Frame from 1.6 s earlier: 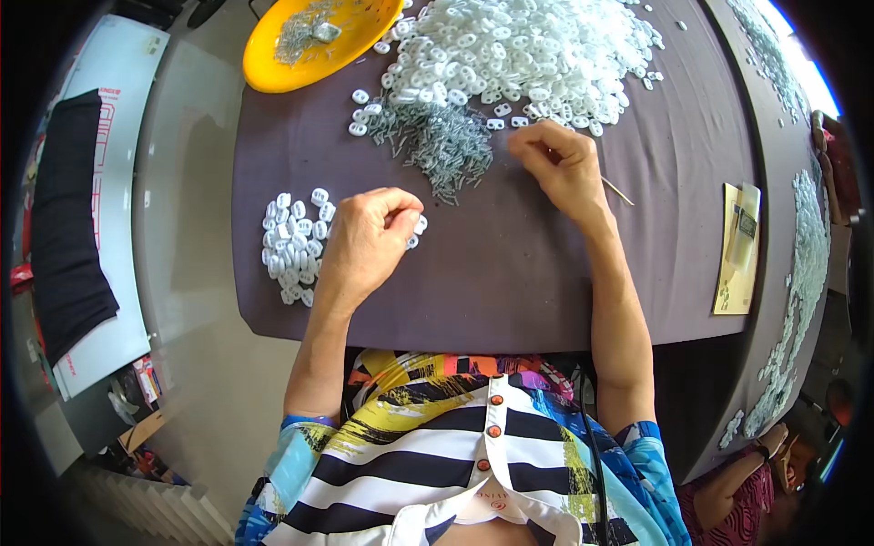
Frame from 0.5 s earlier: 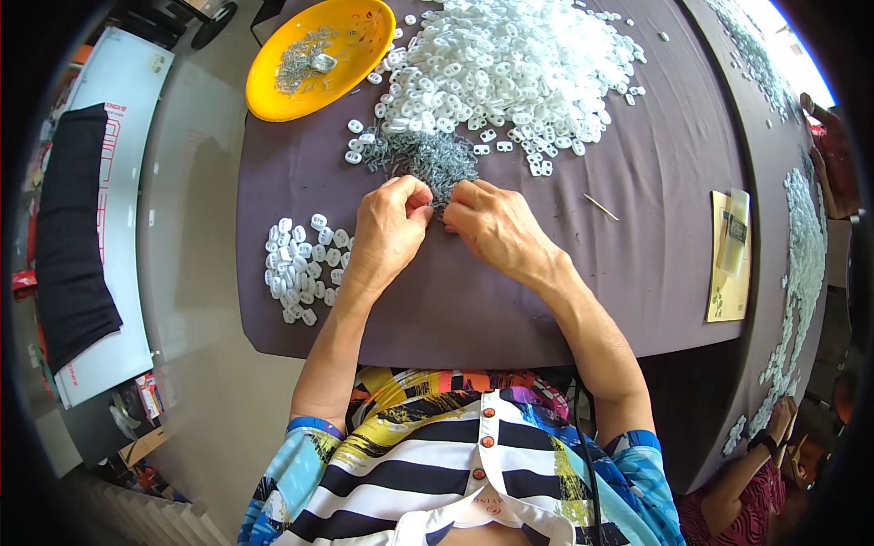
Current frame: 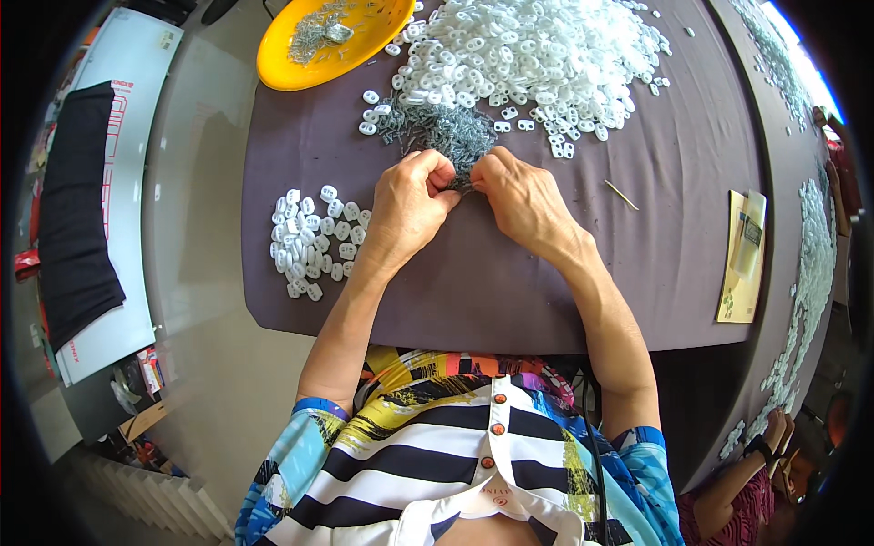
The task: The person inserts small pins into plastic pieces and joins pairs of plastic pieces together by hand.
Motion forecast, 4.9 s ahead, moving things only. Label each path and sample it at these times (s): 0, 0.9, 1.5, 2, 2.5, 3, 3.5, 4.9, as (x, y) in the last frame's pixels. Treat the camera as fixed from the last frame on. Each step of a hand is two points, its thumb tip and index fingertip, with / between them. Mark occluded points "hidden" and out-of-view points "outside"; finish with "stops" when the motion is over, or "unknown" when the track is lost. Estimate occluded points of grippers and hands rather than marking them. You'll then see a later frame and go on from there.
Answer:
left hand: (453, 194)/(451, 175) (478, 155)/(474, 187) (502, 127)/(496, 121) (509, 130)/(513, 121) (501, 128)/(504, 125) (500, 131)/(506, 126) (500, 130)/(505, 129) (508, 136)/(508, 132)
right hand: (486, 185)/(486, 178) (494, 165)/(498, 148) (542, 130)/(534, 122) (545, 130)/(537, 122) (530, 139)/(525, 128) stops

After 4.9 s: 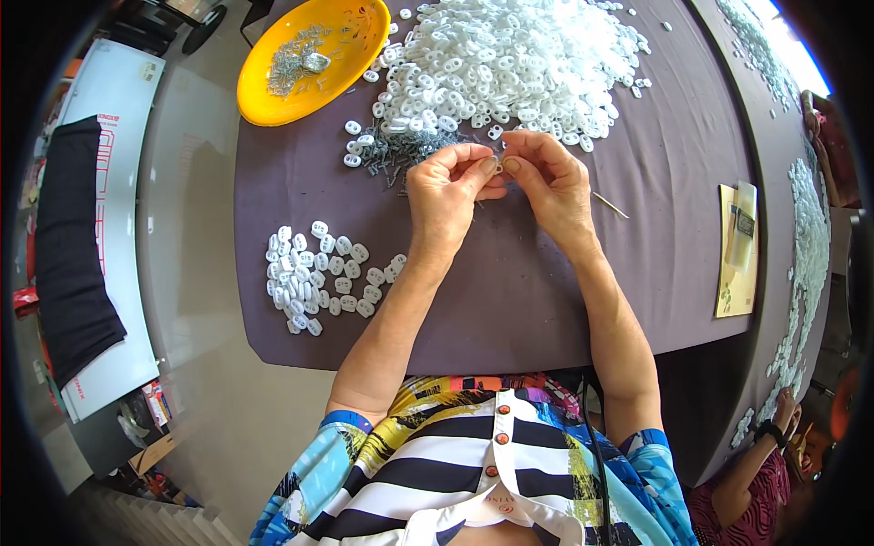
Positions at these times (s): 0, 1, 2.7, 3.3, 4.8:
white oval plastic piece: (497, 165) (414, 128) (489, 156) stops
white oval plastic piece: hidden (445, 123) (507, 147) (511, 138) (494, 147)
left hand: (493, 157)/(493, 152) (416, 131)/(414, 128) (483, 149)/(484, 144) stops
right hand: (513, 161)/(508, 141) (463, 126)/(459, 115) (507, 152)/(500, 138) (522, 142)/(518, 131) (504, 153)/(504, 144)

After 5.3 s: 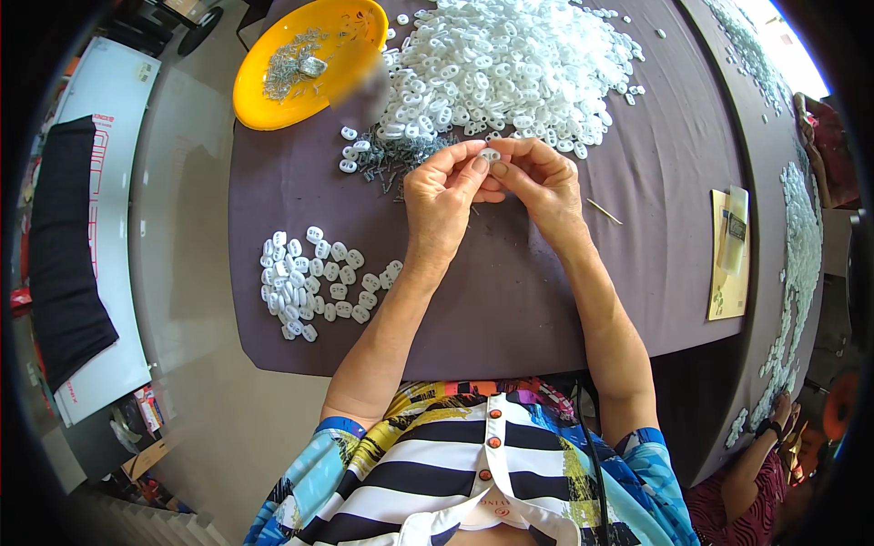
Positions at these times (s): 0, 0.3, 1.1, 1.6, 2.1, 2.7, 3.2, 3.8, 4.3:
left hand: (484, 159)/(487, 144) (474, 154)/(479, 145) (469, 152)/(477, 154) (468, 150)/(482, 157) (473, 152)/(483, 153) (480, 153)/(487, 154) (475, 152)/(482, 163) stops
right hand: (499, 165)/(493, 143) (484, 178)/(480, 151) (484, 183)/(479, 150) (484, 186)/(478, 150) (489, 175)/(499, 142) (493, 173)/(505, 147) (494, 176)/(499, 147) (490, 179)/(484, 148) (486, 179)/(481, 148)

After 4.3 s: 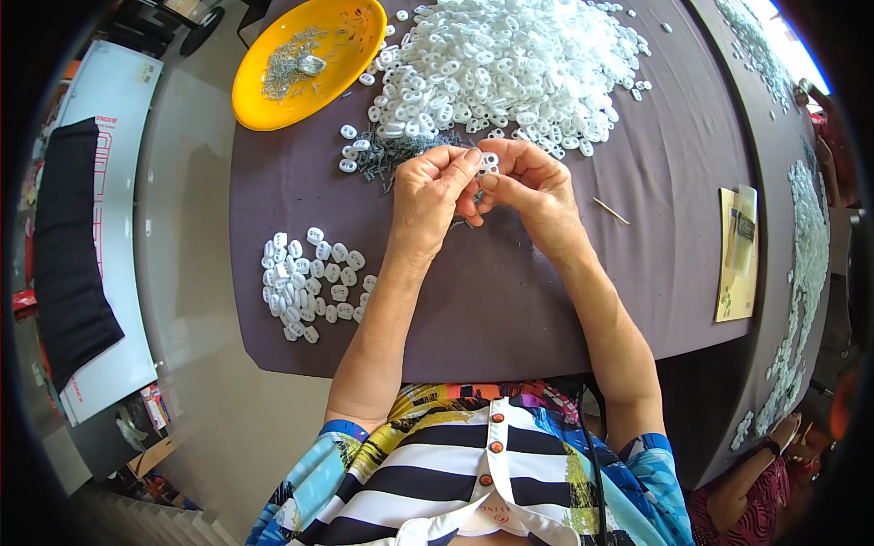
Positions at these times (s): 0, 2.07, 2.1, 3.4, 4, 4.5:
left hand: (476, 149)/(484, 166) (474, 154)/(481, 166) (472, 154)/(481, 166) (472, 153)/(483, 165) (457, 135)/(477, 167) (460, 140)/(479, 165)

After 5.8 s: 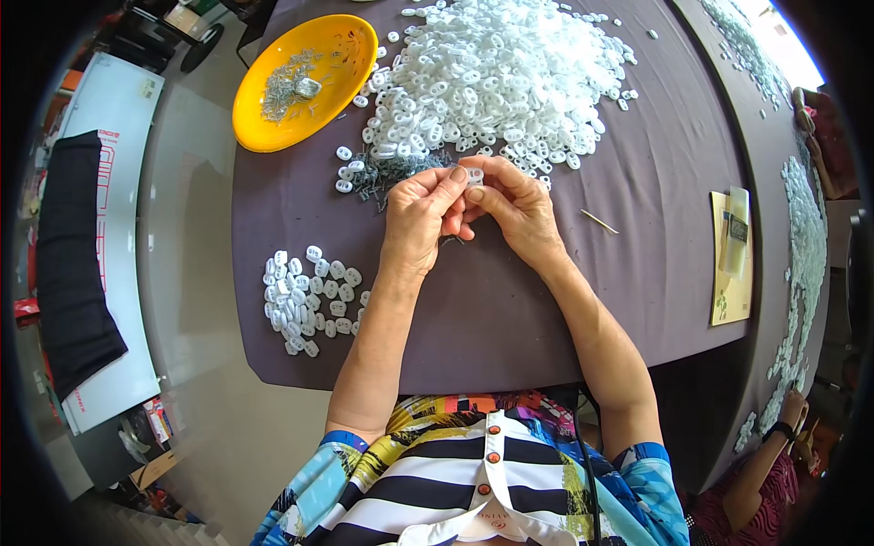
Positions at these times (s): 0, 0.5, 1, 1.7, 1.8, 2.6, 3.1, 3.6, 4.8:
right hand: (471, 190)/(463, 167) (472, 190)/(462, 166) (470, 193)/(461, 164) (469, 193)/(462, 161) (470, 193)/(463, 162) (476, 186)/(476, 192) stops

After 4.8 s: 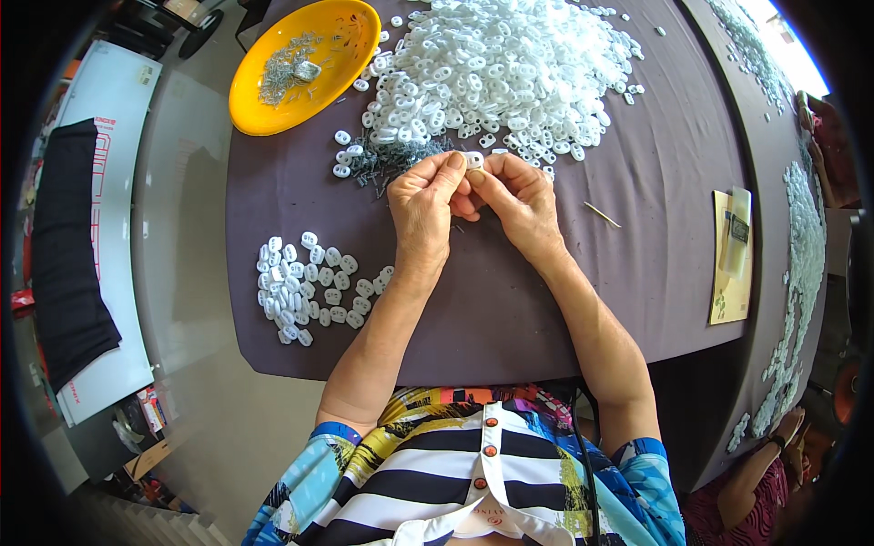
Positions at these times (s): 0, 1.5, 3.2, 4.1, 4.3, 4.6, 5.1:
left hand: (458, 154)/(469, 158) (464, 158)/(471, 171) (466, 158)/(470, 171) (465, 164)/(468, 176) (474, 170)/(477, 175) (480, 167)/(484, 170) (466, 155)/(474, 167)
right hand: (474, 174)/(474, 184) (474, 181)/(471, 158) (476, 177)/(471, 154) (478, 178)/(473, 161) (483, 175)/(474, 160) (487, 174)/(475, 155) (484, 171)/(482, 168)

